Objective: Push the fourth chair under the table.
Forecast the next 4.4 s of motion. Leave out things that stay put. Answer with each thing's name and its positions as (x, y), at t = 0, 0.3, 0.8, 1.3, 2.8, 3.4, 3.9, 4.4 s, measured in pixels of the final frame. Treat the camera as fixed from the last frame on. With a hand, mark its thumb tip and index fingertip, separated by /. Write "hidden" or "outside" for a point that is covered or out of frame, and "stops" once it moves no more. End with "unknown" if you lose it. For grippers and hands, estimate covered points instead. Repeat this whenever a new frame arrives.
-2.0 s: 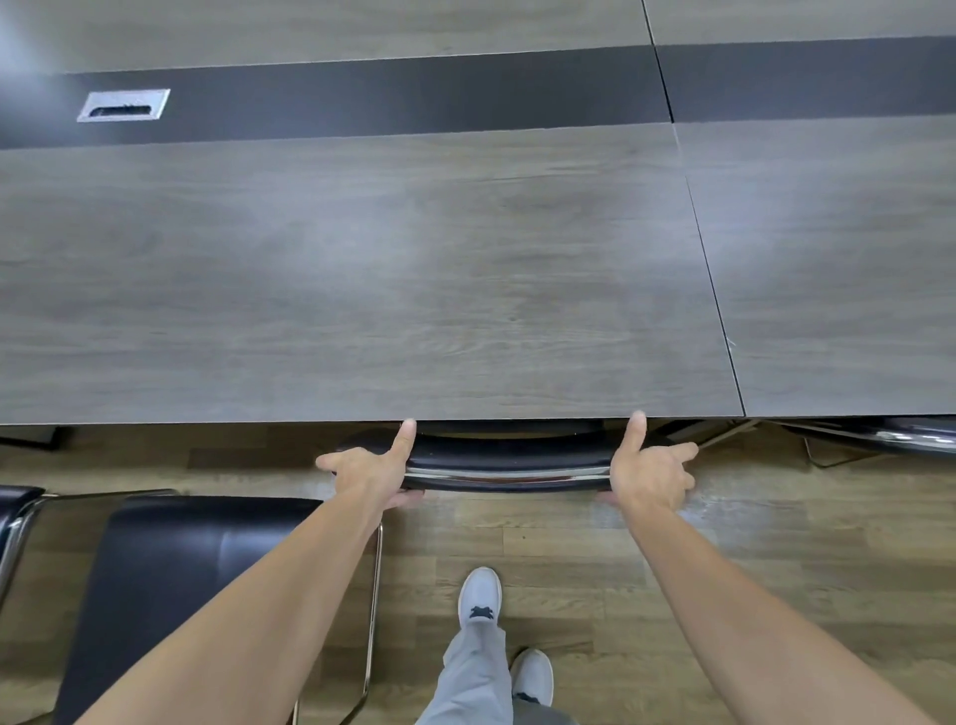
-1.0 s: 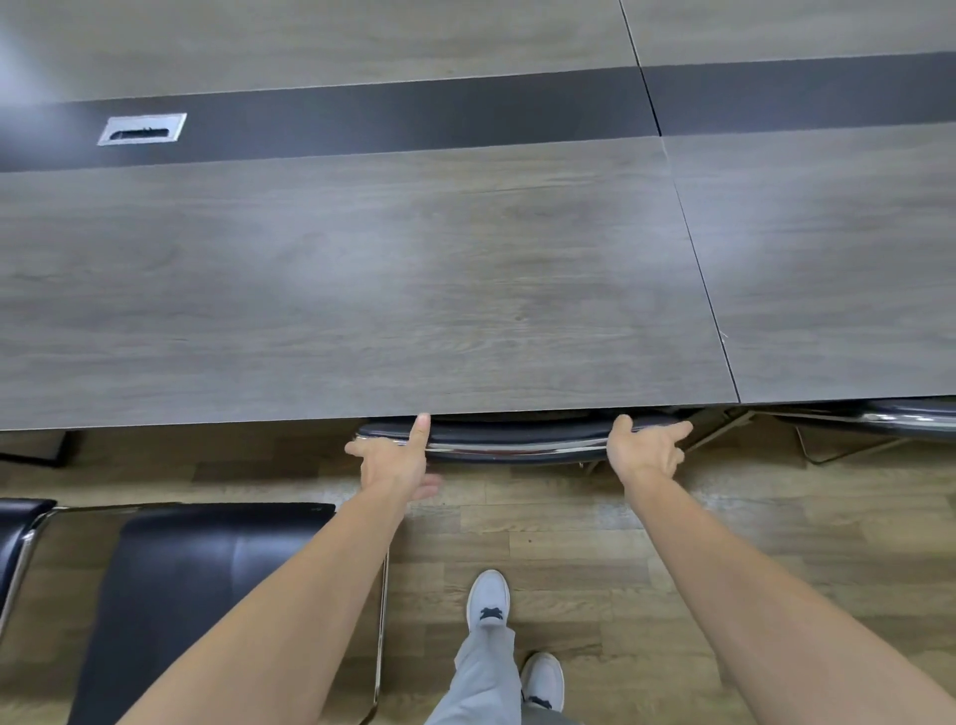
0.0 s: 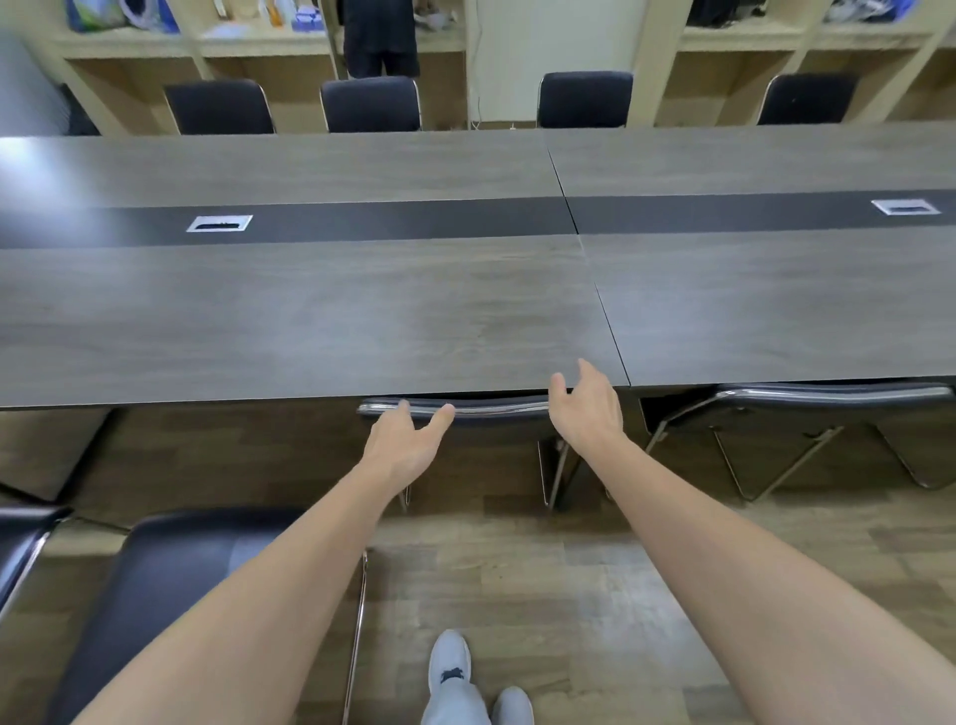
left hand: (449, 406)/(404, 406) (452, 409)/(408, 375) (404, 447)/(376, 410) (302, 570)/(282, 547) outside/(110, 710) outside outside outside
right hand: (561, 370)/(584, 358) (558, 355)/(588, 327) (485, 410)/(515, 378) (389, 527)/(432, 485) outside/(284, 716) outside outside outside

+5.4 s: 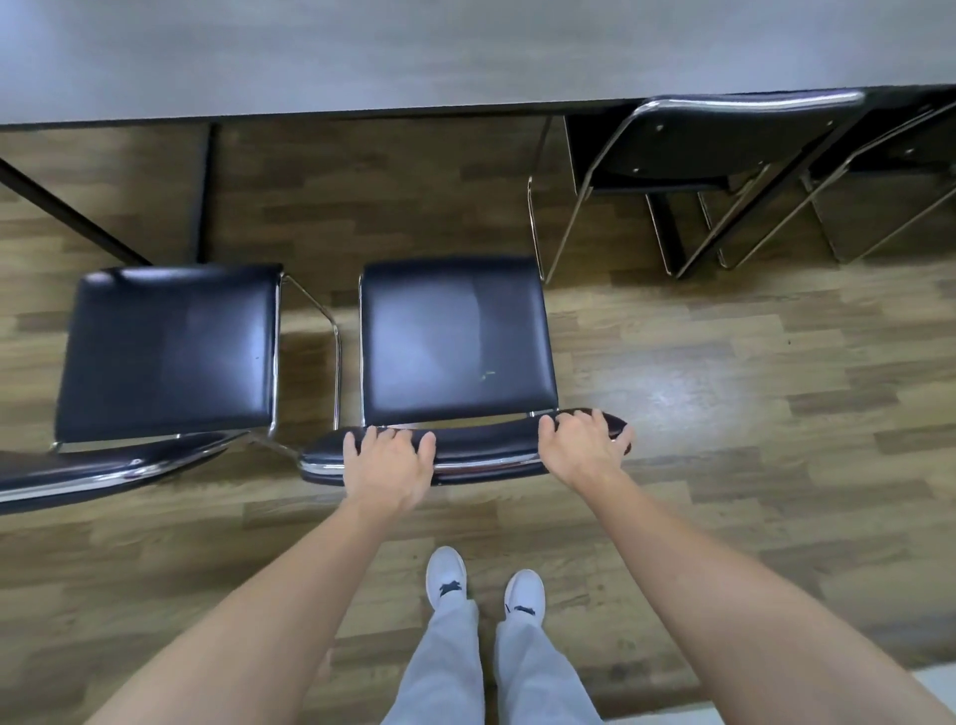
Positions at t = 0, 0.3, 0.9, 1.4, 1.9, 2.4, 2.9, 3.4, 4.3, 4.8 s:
black chair with chrome frame: (456, 374) (454, 373) (456, 369) (455, 367) (454, 349) (454, 312) (458, 257) (457, 224) (449, 189) (448, 176)
left hand: (424, 433)/(408, 436) (355, 436)/(292, 449) (366, 432)/(348, 463) (364, 430)/(347, 462) (361, 403)/(355, 433) (368, 358)/(360, 385) (375, 294)/(365, 319) (377, 252)/(364, 276) (370, 179)/(360, 206) (372, 158)/(361, 186)
right hand: (554, 417)/(559, 430) (566, 421)/(617, 418) (564, 422)/(612, 443) (567, 420)/(615, 444) (559, 393)/(603, 412) (556, 347)/(599, 367) (555, 285)/(594, 303) (549, 245)/(592, 265) (534, 177)/(571, 194) (529, 155)/(564, 171)

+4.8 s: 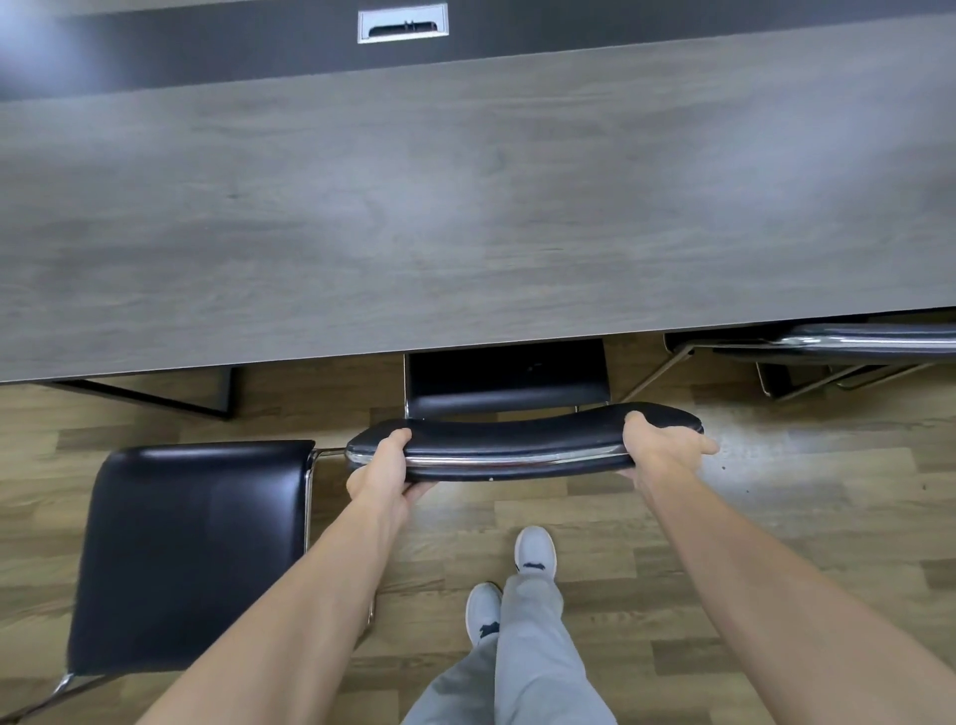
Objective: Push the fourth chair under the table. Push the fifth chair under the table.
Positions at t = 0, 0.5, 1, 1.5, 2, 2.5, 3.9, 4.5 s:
black chair with chrome frame: (515, 419) (519, 403) (519, 387) (518, 384) (520, 383) (516, 371) (491, 376) (491, 376)
left hand: (418, 432)/(403, 453) (424, 387)/(409, 409) (426, 356)/(414, 379) (413, 332)/(418, 372) (418, 330)/(407, 375) (421, 353)/(408, 377) (296, 489)/(288, 442) outside/(301, 679)
right hand: (631, 417)/(680, 437) (625, 368)/(677, 388) (647, 326)/(673, 359) (654, 308)/(681, 354) (649, 318)/(671, 352) (621, 342)/(645, 359) (495, 479)/(520, 446) outside

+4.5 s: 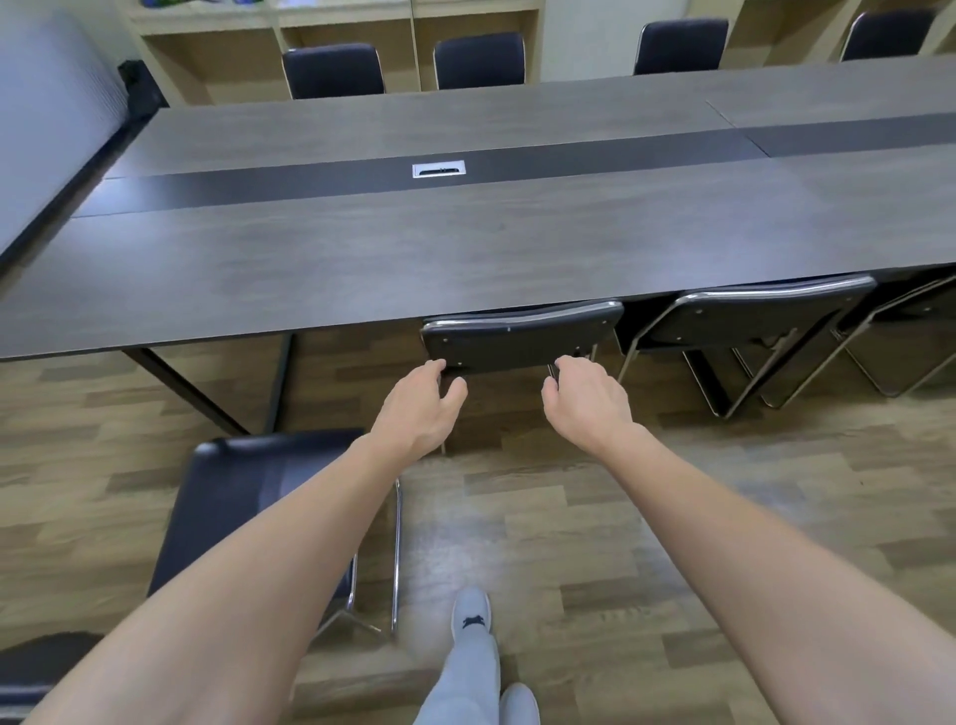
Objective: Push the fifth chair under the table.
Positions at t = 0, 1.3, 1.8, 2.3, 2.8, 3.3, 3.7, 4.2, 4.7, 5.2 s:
black chair with chrome frame: (239, 531) (239, 531) (239, 531) (239, 531) (239, 531) (274, 552) (271, 553) (271, 553) (273, 551) (280, 523)
left hand: (457, 378)/(439, 359) (201, 484)/(213, 444) (113, 598)/(132, 532) outside/(2, 589) (11, 650)/(41, 615) (11, 666)/(27, 677) outside outside outside (32, 597)/outside
right hand: (554, 372)/(560, 376) (294, 490)/(330, 477) (258, 614)/(300, 596) (142, 638)/(177, 625) (108, 635)/(116, 662) (177, 650)/(221, 647) (235, 645)/(275, 643) (245, 642)/(281, 647) (254, 629)/(293, 623) (266, 577)/(301, 575)

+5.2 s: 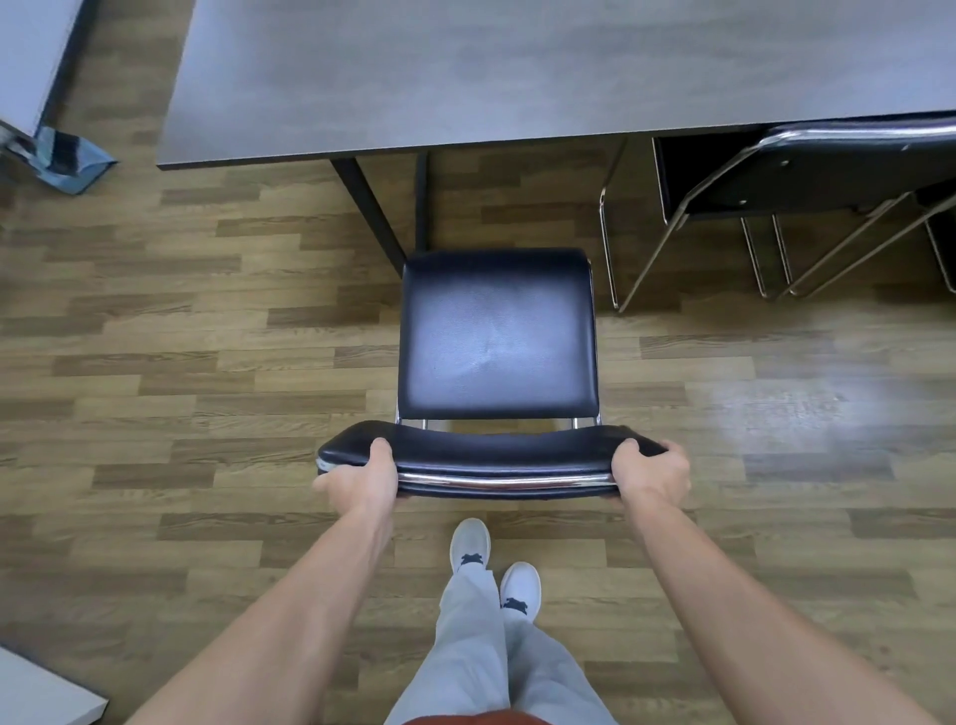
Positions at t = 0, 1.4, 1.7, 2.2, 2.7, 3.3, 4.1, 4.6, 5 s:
black chair with chrome frame: (497, 374) (498, 296) (499, 284) (503, 272) (504, 265) (501, 254) (505, 241) (502, 238) (499, 224)
left hand: (383, 439)/(348, 470) (381, 305)/(350, 340) (390, 267)/(356, 300) (406, 200)/(369, 259) (415, 179)/(377, 234) (416, 146)/(381, 213) (416, 116)/(383, 188) (415, 122)/(383, 187) (424, 153)/(405, 163)
right hand: (634, 444)/(658, 443) (614, 313)/(636, 316) (617, 272)/(636, 276) (628, 212)/(645, 228) (628, 162)/(648, 196) (623, 110)/(655, 159) (619, 97)/(651, 147) (615, 109)/(653, 153) (596, 135)/(638, 144)

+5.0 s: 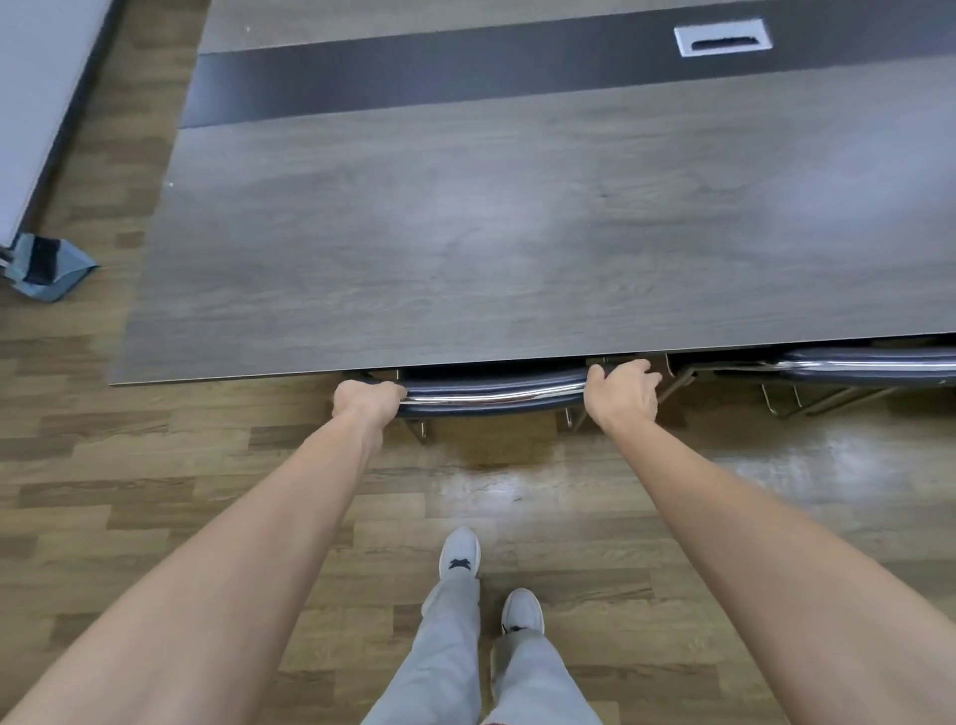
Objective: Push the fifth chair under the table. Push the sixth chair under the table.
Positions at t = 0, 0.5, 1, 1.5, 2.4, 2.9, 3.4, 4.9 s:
black chair with chrome frame: (493, 390) (572, 370) stops
left hand: (407, 389)/(385, 395) (404, 416)/(376, 375) (380, 441)/(362, 368) (143, 511)/(161, 421) outside/(261, 690) (51, 585)/(143, 486) outside/(10, 486) outside
right hand: (600, 367)/(647, 370) (585, 379)/(609, 363) (602, 426)/(637, 402) (409, 546)/(465, 520) outside outside outside outside

